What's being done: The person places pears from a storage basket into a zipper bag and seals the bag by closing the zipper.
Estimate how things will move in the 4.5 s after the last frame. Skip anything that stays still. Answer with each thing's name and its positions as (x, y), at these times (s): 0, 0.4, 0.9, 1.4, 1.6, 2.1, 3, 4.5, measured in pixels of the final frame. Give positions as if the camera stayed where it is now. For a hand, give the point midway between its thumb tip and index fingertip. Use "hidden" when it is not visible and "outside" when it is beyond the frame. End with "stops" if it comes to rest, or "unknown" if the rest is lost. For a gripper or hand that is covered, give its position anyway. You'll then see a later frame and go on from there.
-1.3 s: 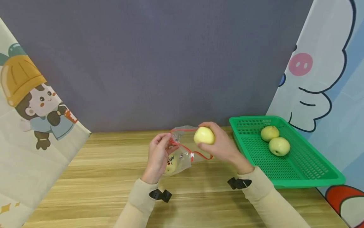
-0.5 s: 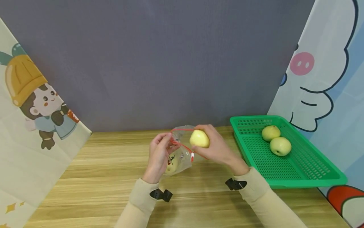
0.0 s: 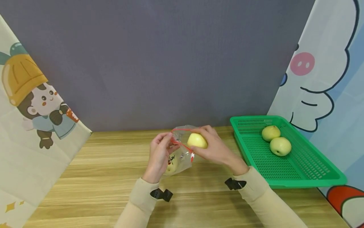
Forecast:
yellow pear: (197, 142) (177, 158) stops
right hand: (192, 141) (195, 137) (197, 132) (200, 130) (201, 128) (212, 123) (236, 120) (264, 127)

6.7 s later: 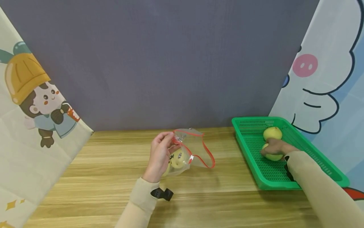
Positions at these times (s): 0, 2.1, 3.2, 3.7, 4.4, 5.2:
yellow pear: (273, 152) (259, 140) (250, 135) (249, 134) (246, 135) (236, 142)
right hand: (267, 150) (255, 137) (248, 128) (244, 127) (239, 127) (231, 134)

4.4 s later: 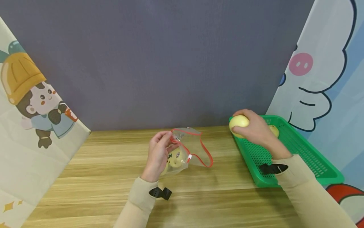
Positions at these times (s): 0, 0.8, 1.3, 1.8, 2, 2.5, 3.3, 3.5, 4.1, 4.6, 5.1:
yellow pear: (240, 126) (230, 133) (222, 137) (213, 140) (210, 141) (202, 143) (198, 144) (197, 145) (180, 154) stops
right hand: (235, 122) (227, 129) (218, 135) (210, 138) (206, 139) (197, 143) (191, 144) (191, 144) (190, 143) (195, 141) (197, 140)

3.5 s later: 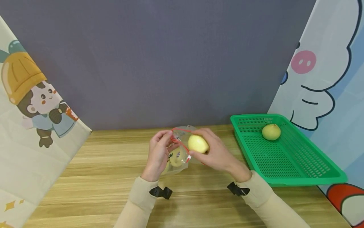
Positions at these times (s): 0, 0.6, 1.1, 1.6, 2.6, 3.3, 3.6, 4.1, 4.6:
yellow pear: (198, 144) (182, 152) stops
right hand: (192, 144) (191, 142) (196, 141) (198, 140) (224, 125) (233, 119) (239, 118) (247, 114) (253, 116)

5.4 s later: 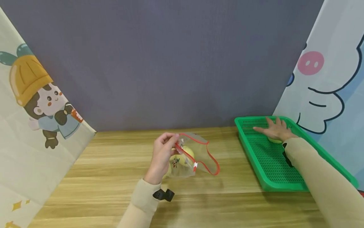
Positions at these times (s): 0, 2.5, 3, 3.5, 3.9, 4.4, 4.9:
clear zipper bag with red seal: (190, 156) (194, 150) (194, 150) (194, 151) (194, 150) (195, 150) (196, 146)
yellow pear: (275, 138) hidden (271, 130) (270, 126) (270, 121) (270, 117) (272, 105)
left hand: (180, 136) (184, 132) (184, 131) (184, 131) (184, 131) (184, 131) (186, 128)

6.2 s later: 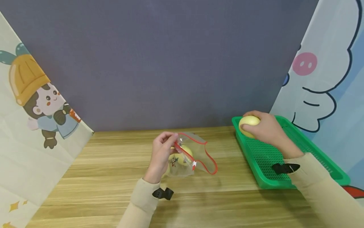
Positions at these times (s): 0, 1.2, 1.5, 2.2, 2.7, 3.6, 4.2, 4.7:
yellow pear: (250, 126) (244, 135) (241, 139) (229, 146) (221, 148) (208, 151) (203, 152) (192, 166)
right hand: (246, 122) (239, 130) (235, 134) (224, 142) (216, 144) (203, 148) (197, 149) (195, 149)

